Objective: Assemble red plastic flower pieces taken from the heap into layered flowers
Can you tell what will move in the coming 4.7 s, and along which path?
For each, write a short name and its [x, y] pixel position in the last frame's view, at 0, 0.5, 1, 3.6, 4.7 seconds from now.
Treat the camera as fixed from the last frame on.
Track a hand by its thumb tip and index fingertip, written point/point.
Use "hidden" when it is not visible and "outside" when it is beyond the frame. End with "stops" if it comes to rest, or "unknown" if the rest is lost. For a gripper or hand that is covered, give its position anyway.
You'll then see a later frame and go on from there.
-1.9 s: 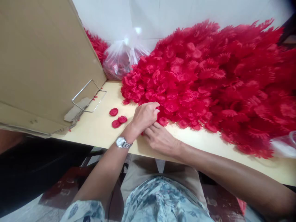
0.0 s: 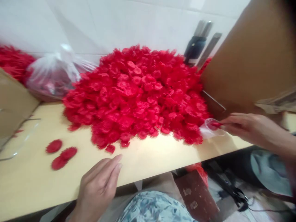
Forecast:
stack of red plastic flower pieces: [216, 125] [132, 149] [102, 160] hidden [82, 161]
left hand: [118, 168]/[125, 157] [115, 135]/[132, 131] [98, 145]/[105, 157] [57, 149]/[73, 125] [69, 151]/[87, 140]
right hand: [221, 129]/[219, 127] [138, 148]/[136, 147] [130, 140]/[129, 139] [52, 183]/[66, 125] [88, 174]/[88, 167]

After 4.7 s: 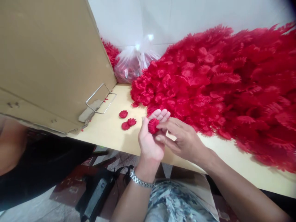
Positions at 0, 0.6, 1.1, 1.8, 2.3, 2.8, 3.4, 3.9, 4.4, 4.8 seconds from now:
stack of red plastic flower pieces: [154, 126] [170, 131] [176, 134] hidden hidden hidden [171, 141] [183, 141] [177, 149] [179, 153]
left hand: [144, 116]/[158, 111] [160, 126]/[170, 120] [175, 135]/[176, 122] [158, 113]/[173, 94] [166, 109]/[177, 97] [163, 115]/[181, 103] [166, 122]/[175, 116] [188, 142]/[187, 131] [182, 144]/[183, 146] [183, 145]/[183, 153]
right hand: [160, 136]/[158, 131] [172, 134]/[167, 131] [185, 113]/[173, 108] [180, 109]/[175, 85] [190, 117]/[181, 88] [178, 115]/[175, 85] [181, 137]/[179, 132] [188, 137]/[189, 141] [193, 145]/[188, 143] [189, 150]/[185, 148]

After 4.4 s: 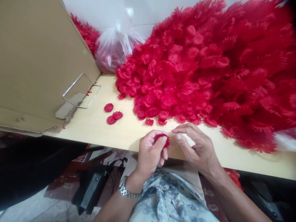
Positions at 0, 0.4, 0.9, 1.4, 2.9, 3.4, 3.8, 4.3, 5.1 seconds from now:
stack of red plastic flower pieces: [162, 141] [164, 145] [171, 145] [170, 145] [160, 137] [152, 137] [148, 131] [152, 136] [164, 145]
left hand: [166, 135]/[168, 137] [167, 136]/[168, 145] [169, 136]/[169, 148] [167, 138]/[171, 149] [160, 140]/[159, 129] [151, 130]/[150, 127] [150, 127]/[149, 122] [156, 132]/[155, 128] [162, 136]/[160, 150]
right hand: [177, 135]/[173, 134] [173, 141]/[170, 139] [166, 148]/[168, 142] [168, 148]/[167, 143] [169, 146]/[166, 151] [166, 156]/[156, 161] [178, 92]/[175, 90] [182, 116]/[177, 108] [160, 147]/[163, 140]

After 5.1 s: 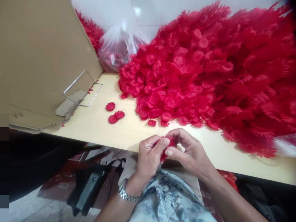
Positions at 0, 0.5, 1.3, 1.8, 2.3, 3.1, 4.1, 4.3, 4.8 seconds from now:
stack of red plastic flower pieces: [168, 147] [165, 149] [163, 140] [166, 139] [172, 135] [163, 140] [164, 137] stops
left hand: [166, 137]/[163, 151] [173, 144]/[172, 143] [165, 132]/[162, 142] [162, 136]/[168, 139] [168, 136]/[174, 140] [162, 134]/[160, 135] [160, 139]/[160, 128] [158, 142]/[159, 126] [161, 139]/[160, 127]
right hand: [164, 148]/[167, 142] [185, 123]/[186, 127] [167, 139]/[167, 139] [165, 139]/[169, 140] [172, 135]/[170, 140] [180, 129]/[170, 124] [167, 139]/[165, 131] [167, 142]/[165, 129] [171, 139]/[169, 139]

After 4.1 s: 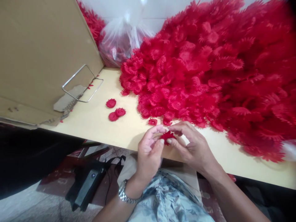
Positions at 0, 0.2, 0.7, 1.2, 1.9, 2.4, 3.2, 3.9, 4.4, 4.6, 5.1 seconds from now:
stack of red plastic flower pieces: [167, 137] [166, 137] [167, 138] [167, 139] [170, 145] [172, 140] [170, 141] [170, 147] [165, 141] [165, 141] [161, 140]
left hand: [163, 139]/[163, 128] [160, 142]/[162, 125] [163, 139]/[162, 126] [170, 143]/[168, 129] [169, 141]/[164, 142] [171, 142]/[168, 144] [171, 142]/[169, 141] [167, 137]/[167, 140] [167, 141]/[169, 132] [169, 139]/[171, 136] [168, 138]/[166, 137]
right hand: [170, 139]/[168, 131] [170, 142]/[168, 128] [175, 139]/[172, 140] [174, 137]/[172, 140] [178, 133]/[176, 138] [170, 141]/[174, 144] [170, 138]/[176, 153] [174, 147]/[172, 140] [172, 137]/[171, 142] [177, 133]/[175, 138] [191, 120]/[187, 114]

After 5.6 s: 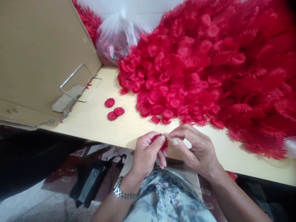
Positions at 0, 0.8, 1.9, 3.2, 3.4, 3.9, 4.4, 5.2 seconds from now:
stack of red plastic flower pieces: [161, 142] [169, 139] [165, 142] [157, 137] [158, 137] [162, 140] [164, 139] [151, 131]
left hand: [167, 135]/[167, 143] [167, 135]/[166, 148] [167, 140]/[171, 144] [156, 133]/[159, 141] [158, 134]/[159, 144] [160, 138]/[159, 149] [163, 138]/[161, 148] [150, 126]/[149, 137]
right hand: [172, 140]/[169, 140] [172, 133]/[169, 138] [172, 140]/[172, 146] [163, 127]/[165, 137] [165, 126]/[167, 138] [166, 134]/[167, 141] [171, 129]/[172, 137] [182, 121]/[180, 124]

